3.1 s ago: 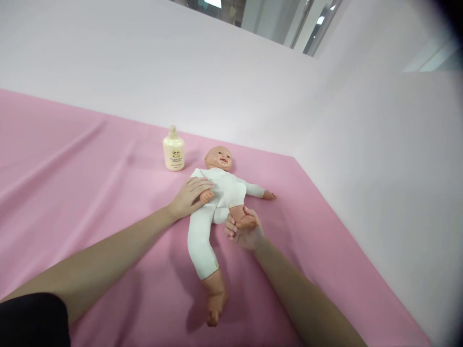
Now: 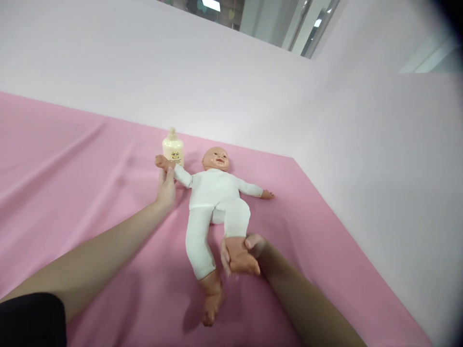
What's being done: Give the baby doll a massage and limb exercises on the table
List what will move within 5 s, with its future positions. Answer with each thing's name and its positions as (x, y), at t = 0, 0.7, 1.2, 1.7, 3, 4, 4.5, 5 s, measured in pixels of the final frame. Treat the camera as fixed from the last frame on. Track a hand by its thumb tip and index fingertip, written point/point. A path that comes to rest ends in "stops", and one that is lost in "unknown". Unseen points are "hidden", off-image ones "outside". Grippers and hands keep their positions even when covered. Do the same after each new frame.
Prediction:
right hand: (247, 243)/(228, 260) (242, 206)/(234, 223) (244, 230)/(225, 247) (252, 262)/(228, 269) (238, 271)/(226, 276) (240, 215)/(228, 237) (235, 255)/(221, 267) (238, 208)/(226, 230)

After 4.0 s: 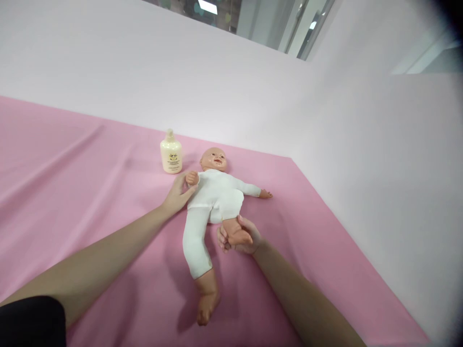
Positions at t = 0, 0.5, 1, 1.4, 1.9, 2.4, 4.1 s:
left hand: (196, 185)/(196, 176) (181, 173)/(180, 165) (203, 197)/(207, 185) (203, 197)/(209, 186) (193, 181)/(191, 182) (173, 171)/(171, 166) unknown
right hand: (238, 215)/(227, 236) (233, 255)/(220, 267) (237, 207)/(224, 230) (236, 206)/(224, 228) (232, 220)/(218, 240) (234, 243)/(215, 257) (234, 234)/(226, 233)

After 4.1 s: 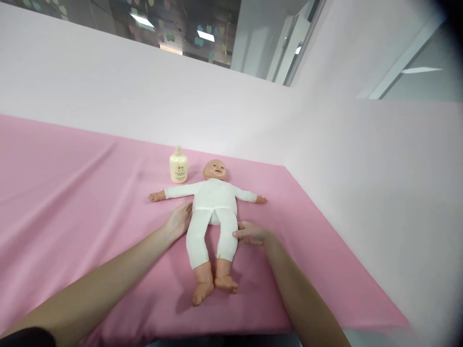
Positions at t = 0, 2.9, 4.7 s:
right hand: (233, 233)/(227, 233) (254, 192)/(257, 187) (241, 194)/(248, 186)

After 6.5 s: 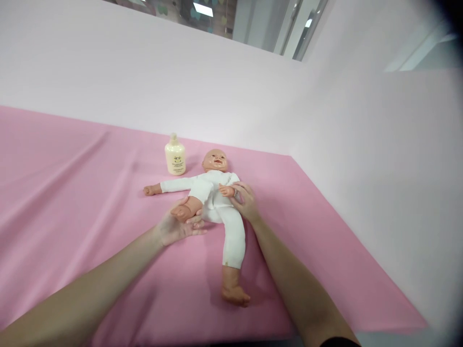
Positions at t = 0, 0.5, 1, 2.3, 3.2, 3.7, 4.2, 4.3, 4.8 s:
left hand: (192, 197)/(198, 212) (192, 224)/(206, 240) (186, 244)/(200, 257) (187, 269)/(199, 272) (195, 214)/(209, 226) (188, 263)/(205, 269) (191, 200)/(200, 213) (194, 198)/(202, 212) (183, 242)/(200, 252)
right hand: (232, 197)/(231, 187) (251, 185)/(259, 176) (263, 184)/(268, 179) unknown

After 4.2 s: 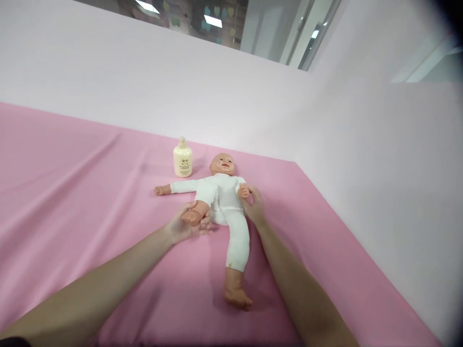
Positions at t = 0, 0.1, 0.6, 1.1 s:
left hand: (197, 202)/(205, 215) (200, 200)/(207, 214) (189, 242)/(205, 253) (187, 222)/(199, 240)
right hand: (242, 196)/(243, 186) (239, 200)/(234, 192) (257, 188)/(270, 178) unknown

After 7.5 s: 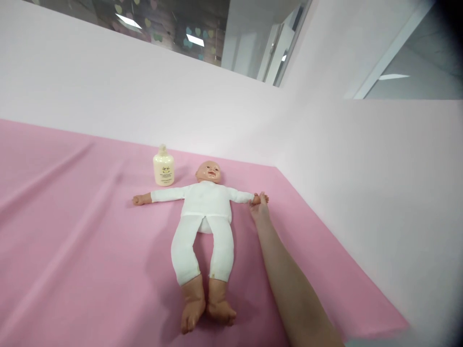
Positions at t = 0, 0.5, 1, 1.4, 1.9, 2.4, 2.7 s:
right hand: (262, 193)/(261, 194) (263, 191)/(260, 195) (260, 195)/(263, 197) (258, 197)/(267, 194) (239, 191)/(245, 178) (168, 204)/(161, 185) (175, 202)/(167, 191)

